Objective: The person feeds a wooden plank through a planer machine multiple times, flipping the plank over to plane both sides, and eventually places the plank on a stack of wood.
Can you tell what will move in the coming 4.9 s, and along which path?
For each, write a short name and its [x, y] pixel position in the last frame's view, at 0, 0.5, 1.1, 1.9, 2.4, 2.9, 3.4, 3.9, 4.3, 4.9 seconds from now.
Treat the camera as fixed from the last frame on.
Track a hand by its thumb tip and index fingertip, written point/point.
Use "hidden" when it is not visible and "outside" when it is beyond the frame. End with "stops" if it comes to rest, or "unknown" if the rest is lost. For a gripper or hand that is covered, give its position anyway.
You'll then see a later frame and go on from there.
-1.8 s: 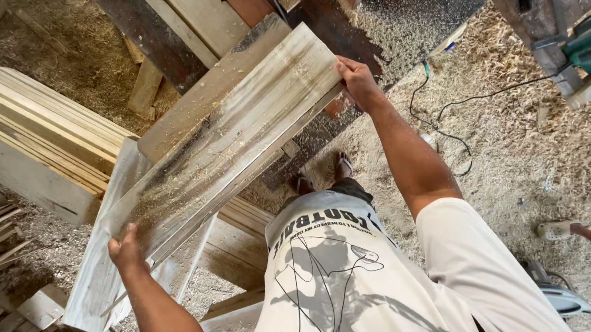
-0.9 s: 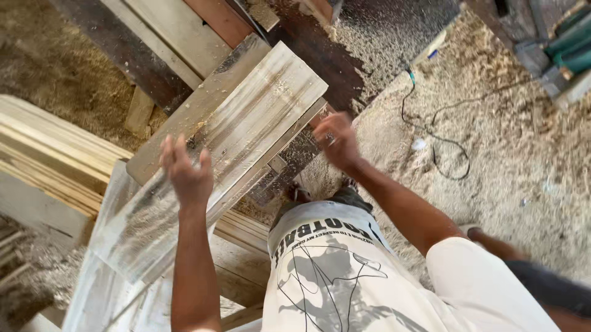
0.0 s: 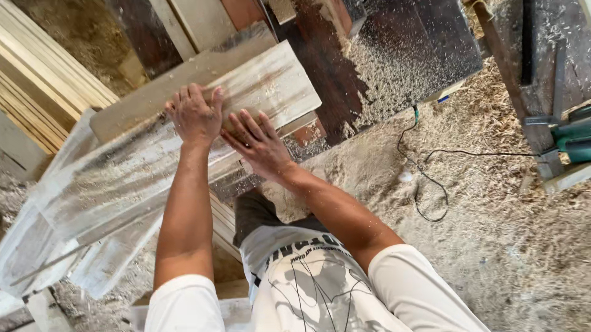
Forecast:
pale plank with dark streak: [180, 143] [173, 146] [157, 117] [143, 104] [134, 89] [131, 74] [109, 53] [147, 71] [187, 133] [188, 130]
wooden sliding sled with long fence: [175, 85] [175, 86] [164, 58] [153, 38] [148, 26] [135, 21] outside [169, 6] [201, 57] [206, 70]
left hand: [218, 89]/[202, 96] [225, 85]/[205, 87] [209, 57]/[191, 61] [199, 32]/[182, 36] [192, 13]/[173, 17] outside outside [188, 1]/outside [227, 71]/[208, 71] [222, 114]/[194, 90]
right hand: [249, 146]/[221, 132] [257, 140]/[225, 125] [239, 115]/[210, 100] [227, 100]/[200, 76] [222, 80]/[191, 58] [215, 63]/[181, 40] [203, 49]/[168, 15] [221, 83]/[193, 51] [255, 137]/[232, 114] [255, 138]/[245, 111]

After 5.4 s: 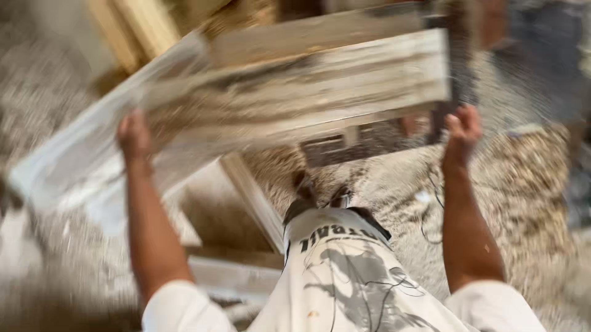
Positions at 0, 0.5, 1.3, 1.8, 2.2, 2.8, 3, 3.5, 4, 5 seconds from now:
pale plank with dark streak: [291, 90] [272, 91] [368, 219] [365, 281] [289, 256] [246, 242] [245, 247] [240, 253] [255, 229] [296, 180]
left hand: [138, 107]/[146, 117] [118, 92]/[139, 114] outside outside outside/[359, 310] [306, 294]/[317, 282] [308, 287]/[321, 281] [304, 291]/[307, 299] [300, 250]/[306, 243] [231, 292]/[234, 279]
right hand: [451, 117]/[463, 102] [435, 112]/[436, 88] [448, 184]/[437, 168] [313, 212]/[311, 216] [268, 280]/[267, 257] [279, 273]/[261, 255] [279, 271]/[260, 256] [273, 262]/[268, 246] [278, 234]/[277, 223] [306, 205]/[298, 186]

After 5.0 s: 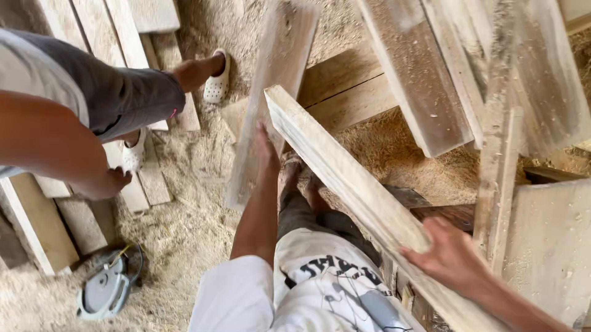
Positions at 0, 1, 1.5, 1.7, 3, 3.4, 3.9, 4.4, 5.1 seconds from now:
pale plank with dark streak: [369, 198] [276, 135] [247, 112] [228, 109] stops
brown sawdust-covered plank: [414, 69] [414, 69] [414, 69] [414, 69] [353, 169] [438, 182] [518, 213] [525, 229] [530, 236]
left hand: [258, 119]/[261, 114] [212, 216]/[232, 222] [251, 175]/[242, 163] [302, 149]/[298, 137] [307, 170]/[311, 170] [406, 176]/[410, 168] [508, 204]/[502, 192] [513, 203]/[503, 195] [507, 219]/[493, 209]
right hand: [402, 254]/[425, 248] [248, 106]/[262, 86] [430, 160]/[435, 170] [429, 156]/[425, 162] [355, 282]/[336, 274] [415, 315]/[401, 295] outside/[447, 314] outside/[466, 319] outside

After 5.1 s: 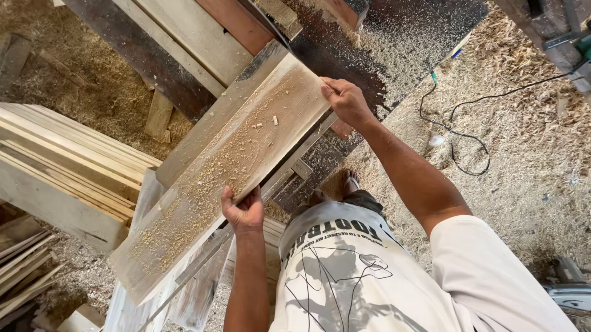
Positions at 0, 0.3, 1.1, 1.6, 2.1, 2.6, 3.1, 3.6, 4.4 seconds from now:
brown sawdust-covered plank: [222, 175] [221, 175] [235, 166] [232, 167] [237, 166] [238, 168] [239, 164] [226, 162] [212, 162]
left hand: [227, 188]/[231, 186] [225, 185]/[233, 182] [202, 211]/[212, 209] [138, 257]/[143, 260] [141, 265]/[146, 267] [142, 266]/[148, 269] [182, 190]/[161, 179] [217, 142]/[203, 141] [218, 144]/[208, 126]
right hand: [323, 86]/[320, 81] [323, 83]/[323, 97] [338, 83]/[347, 105] [345, 83]/[341, 101] [340, 88]/[335, 100] [344, 86]/[338, 102] [343, 80]/[335, 94] [333, 81]/[332, 81] [297, 158]/[278, 147]

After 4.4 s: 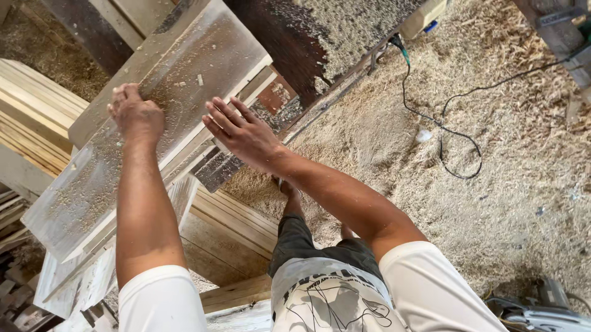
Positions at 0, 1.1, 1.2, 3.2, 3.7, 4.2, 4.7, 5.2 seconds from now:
brown sawdust-covered plank: [152, 129] [127, 125] [130, 126] [102, 81] [82, 65] [90, 84] [139, 138] [152, 145]
wooden sliding sled with long fence: [134, 74] [118, 59] [116, 58] [118, 130] [102, 120] [71, 55] [136, 66] [173, 77]
left hand: [144, 106]/[136, 85] [138, 70]/[126, 54] [139, 69]/[129, 54] [114, 19]/[117, 31] unknown
right hand: [232, 130]/[205, 115] [199, 83]/[174, 71] [197, 81]/[171, 68] [156, 23]/[120, 11] [152, 6]/outside [168, 34]/[126, 16] [223, 94]/[191, 81] [252, 100]/[235, 77]

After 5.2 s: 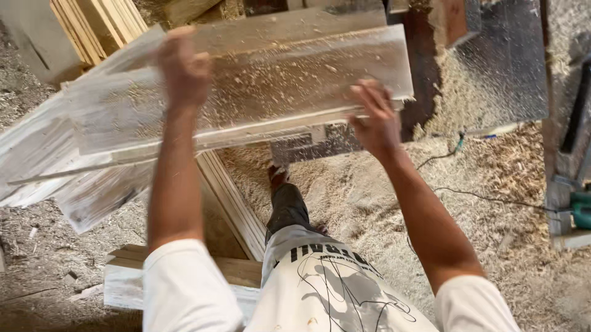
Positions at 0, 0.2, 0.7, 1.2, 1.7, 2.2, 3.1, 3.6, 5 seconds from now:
brown sawdust-covered plank: [242, 92] [247, 93] [255, 89] [286, 236] outside [298, 254] [213, 222] [214, 230] [214, 230]
brown plank with dark knot: [106, 194] [106, 194] [106, 194] [106, 194] [106, 194] [106, 194] [106, 194] [106, 194] [141, 174]
left hand: [199, 55]/[189, 37] [92, 84]/[66, 81] [51, 73]/[61, 96] outside outside outside/[364, 331] [281, 270]/[281, 260] [302, 249]/[304, 246] [135, 178]/[148, 180]
right hand: [354, 112]/[359, 88] [418, 99]/[430, 94] [426, 86]/[421, 89] [446, 134]/[430, 126] [311, 175]/[307, 178] [211, 186]/[221, 189] [204, 229]/[195, 219] [216, 164]/[222, 163] [203, 127]/[217, 130]

